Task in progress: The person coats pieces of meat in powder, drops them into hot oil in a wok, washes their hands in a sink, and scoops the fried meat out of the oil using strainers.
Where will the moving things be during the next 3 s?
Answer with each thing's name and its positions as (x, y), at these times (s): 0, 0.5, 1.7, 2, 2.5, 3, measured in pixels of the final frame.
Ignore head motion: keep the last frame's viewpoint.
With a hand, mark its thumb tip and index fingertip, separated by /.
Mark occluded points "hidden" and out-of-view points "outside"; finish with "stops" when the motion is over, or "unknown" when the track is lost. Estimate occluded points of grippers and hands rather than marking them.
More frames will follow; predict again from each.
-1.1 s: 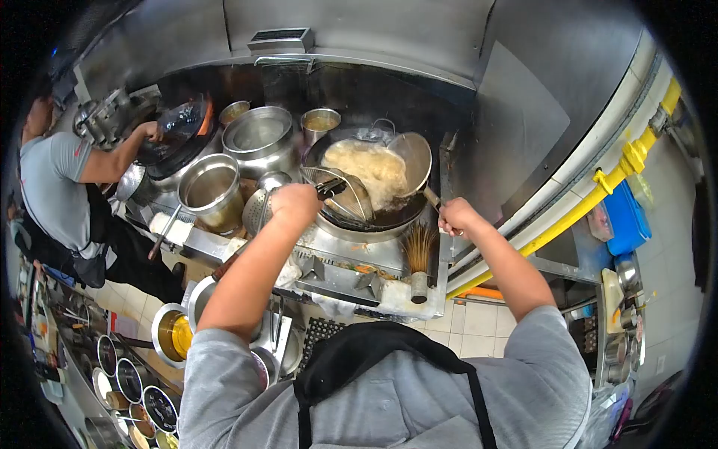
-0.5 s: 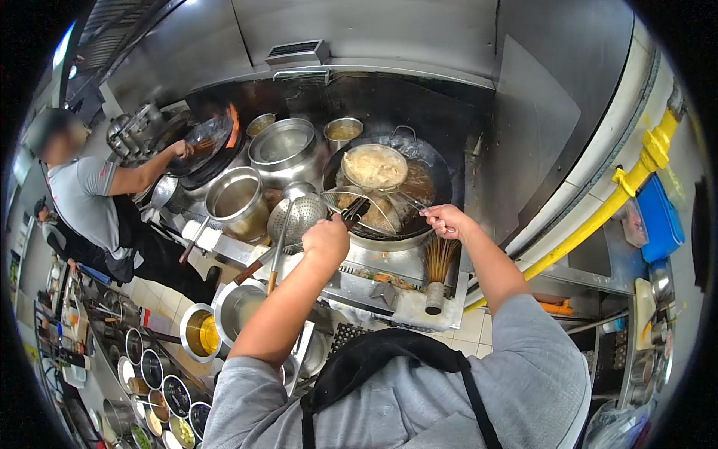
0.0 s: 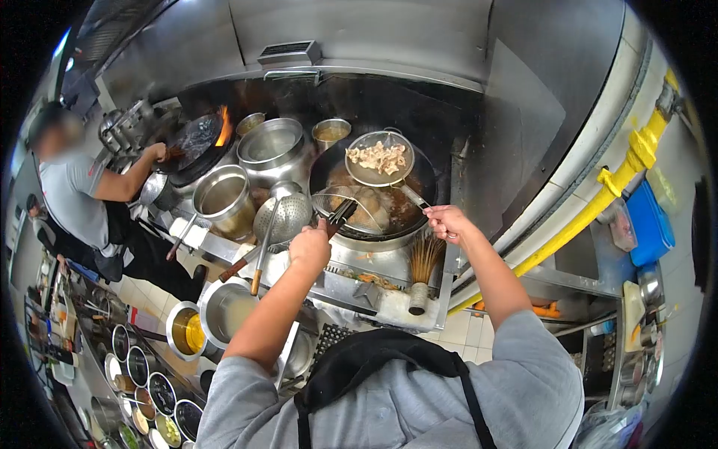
round mesh skimmer with long handle: (379, 159) (336, 158) (385, 138) (406, 180) (400, 183) (379, 179)
wire basket strainer with black handle: (353, 210) (344, 214) (348, 208) (360, 187) (350, 199) (369, 198)
batch of pale fried meat pieces: (378, 157) (339, 155) (281, 222) stops
batch of golden fried meat pieces: hidden hidden (355, 218) (365, 206) (380, 206) (370, 197)
left hand: (326, 245)/(319, 225) (326, 250)/(323, 230) (317, 216)/(314, 211) (320, 215)/(318, 223) (333, 228)/(333, 231) (353, 223)/(351, 227)
right hand: (428, 213)/(427, 213) (403, 204)/(401, 202) (436, 209)/(439, 212) (443, 260)/(446, 263) (416, 266)/(413, 259) (419, 272)/(419, 257)

